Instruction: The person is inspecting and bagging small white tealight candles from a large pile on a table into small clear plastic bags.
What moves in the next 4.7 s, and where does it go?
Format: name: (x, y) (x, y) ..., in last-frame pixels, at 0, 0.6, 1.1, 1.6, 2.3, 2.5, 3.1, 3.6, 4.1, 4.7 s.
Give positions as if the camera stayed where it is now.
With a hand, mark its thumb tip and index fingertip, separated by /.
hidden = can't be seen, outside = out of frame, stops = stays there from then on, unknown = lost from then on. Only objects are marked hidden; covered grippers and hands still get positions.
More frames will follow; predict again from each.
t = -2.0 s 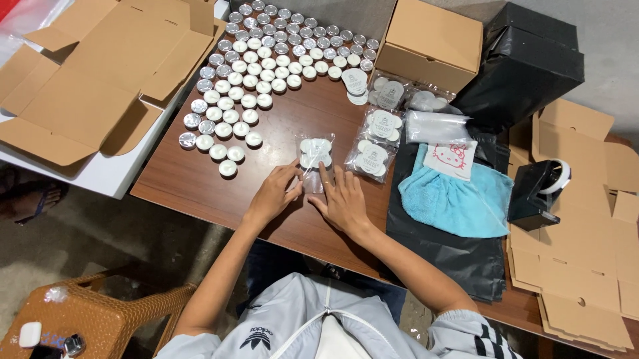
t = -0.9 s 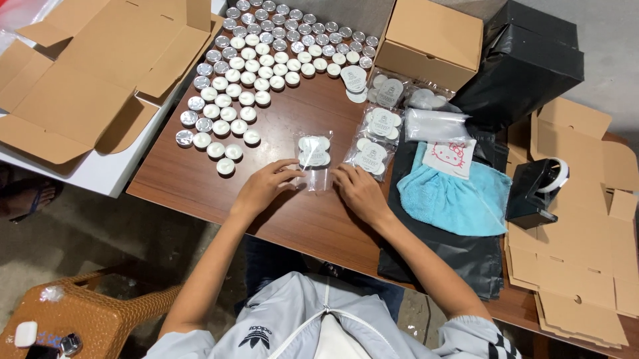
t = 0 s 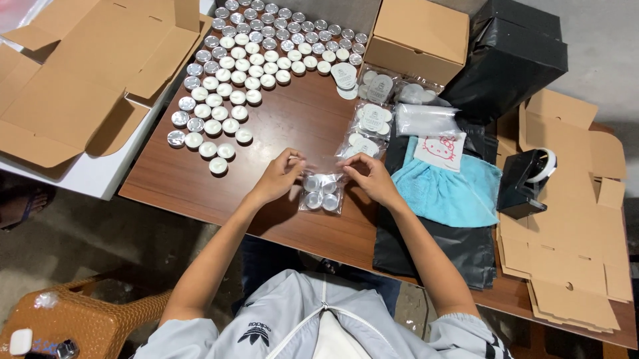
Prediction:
clear bag of four tealights with label: (321, 191) (326, 198) (335, 201) (336, 201) (343, 192) (345, 191) (360, 192) stops
left hand: (307, 164)/(309, 160) (316, 180)/(320, 168) (321, 184)/(324, 175) (323, 195)/(325, 189) (333, 209)/(337, 188) (333, 205)/(340, 187) (347, 206)/(356, 190) (352, 206)/(359, 189) stops
right hand: (341, 169)/(341, 165) (347, 181)/(346, 170) (354, 182)/(352, 169) (358, 195)/(352, 193) (352, 210)/(354, 191) (467, 185)/(478, 181) (533, 188)/(535, 197) (548, 195)/(541, 199) (532, 206)/(530, 209) (534, 221)/(534, 223)

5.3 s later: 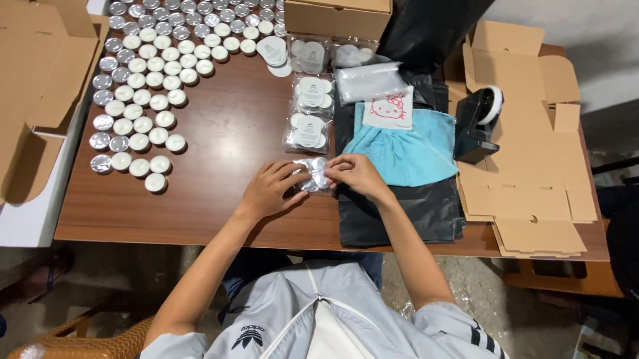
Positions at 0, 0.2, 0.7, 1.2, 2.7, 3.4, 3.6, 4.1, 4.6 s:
clear bag of four tealights with label: (315, 176) (312, 176) (310, 176) (310, 176) (308, 172) (310, 189) (309, 196) (270, 111) (270, 91)
left hand: (307, 192)/(308, 176) (306, 192)/(308, 177) (305, 192)/(310, 168) (305, 192)/(314, 176) (302, 190)/(301, 180) (300, 189)/(286, 170) (302, 196)/(290, 174) (256, 122)/(250, 118) (261, 111)/(265, 94)
right hand: (326, 173)/(324, 167) (321, 180)/(327, 160) (321, 173)/(325, 161) (324, 170)/(322, 160) (314, 187)/(313, 177) (322, 190)/(326, 166) (321, 195)/(321, 182) (288, 124)/(277, 116) (289, 137)/(300, 106)

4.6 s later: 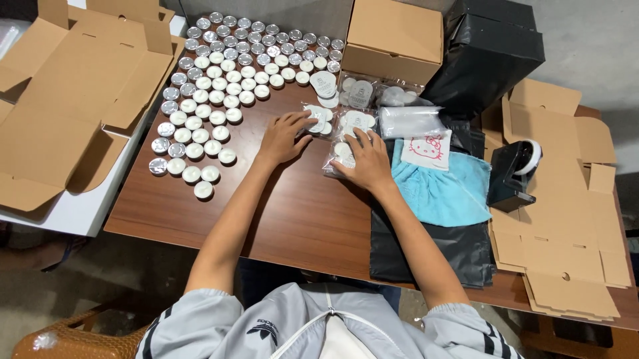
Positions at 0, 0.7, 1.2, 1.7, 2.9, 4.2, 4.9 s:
white tealight candle: (262, 92) (265, 92) (297, 165) (317, 182) stops
white tealight candle: (247, 98) (247, 98) (247, 98) (253, 102) (292, 179) stops
empty clear plastic bag: hidden hidden hidden hidden hidden (418, 123) (404, 125)
left hand: (309, 137)/(316, 122) (271, 111)/(266, 94) (294, 178)/(293, 168) (269, 121)/(260, 103) (304, 199)/(304, 171) (313, 141)/(315, 146) (366, 156)/(356, 123)
right hand: (333, 164)/(347, 137) (357, 170)/(368, 150) (408, 180)/(415, 169) (407, 180)/(417, 169) (429, 173)/(433, 165) (447, 124)/(450, 123) (431, 131)/(434, 126)

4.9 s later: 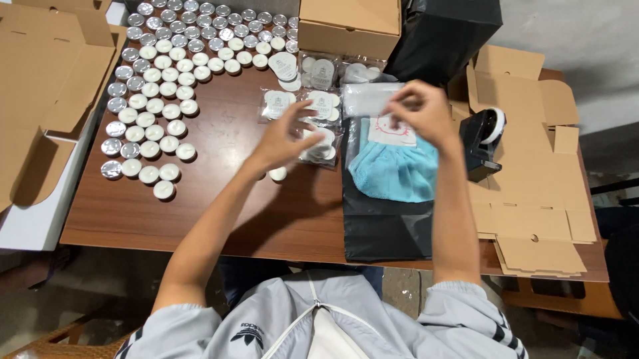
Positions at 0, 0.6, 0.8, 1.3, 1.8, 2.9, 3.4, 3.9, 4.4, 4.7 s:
white tealight candle: (278, 173) (278, 173) (276, 173) (379, 168) (388, 158) (387, 166) (386, 158) (384, 163) (385, 172) (391, 168)
empty clear plastic bag: (359, 103) (248, 120) (254, 124) stops
left hand: (324, 138)/(312, 105) (238, 121)/(227, 114) (244, 133)/(218, 114) (360, 196)/(363, 175) (363, 201)/(363, 181) (366, 206)/(368, 178) (365, 210)/(367, 181) (364, 210)/(366, 183) stops
right hand: (388, 107)/(390, 101) (288, 182)/(288, 163) (279, 181)/(283, 165) (374, 177)/(382, 165) (380, 169)/(389, 154) (380, 177)/(382, 160) (377, 167)/(383, 154) (378, 174)/(382, 160) (375, 187)/(379, 166) (378, 176)/(380, 173)

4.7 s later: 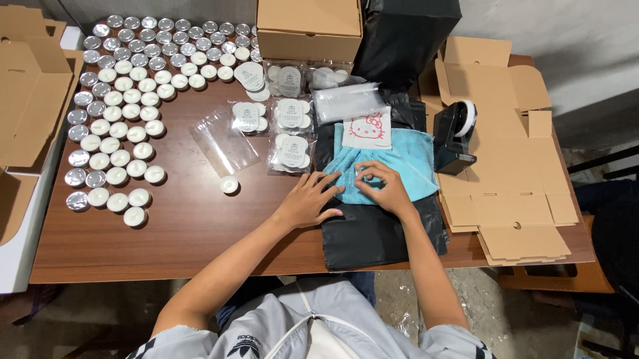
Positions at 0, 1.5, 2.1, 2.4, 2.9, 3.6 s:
right hand: (353, 183)/(355, 179) (355, 182)/(356, 165) (354, 181)/(353, 166) (349, 179)/(351, 164) (364, 184)/(363, 163) (361, 176)/(362, 162)

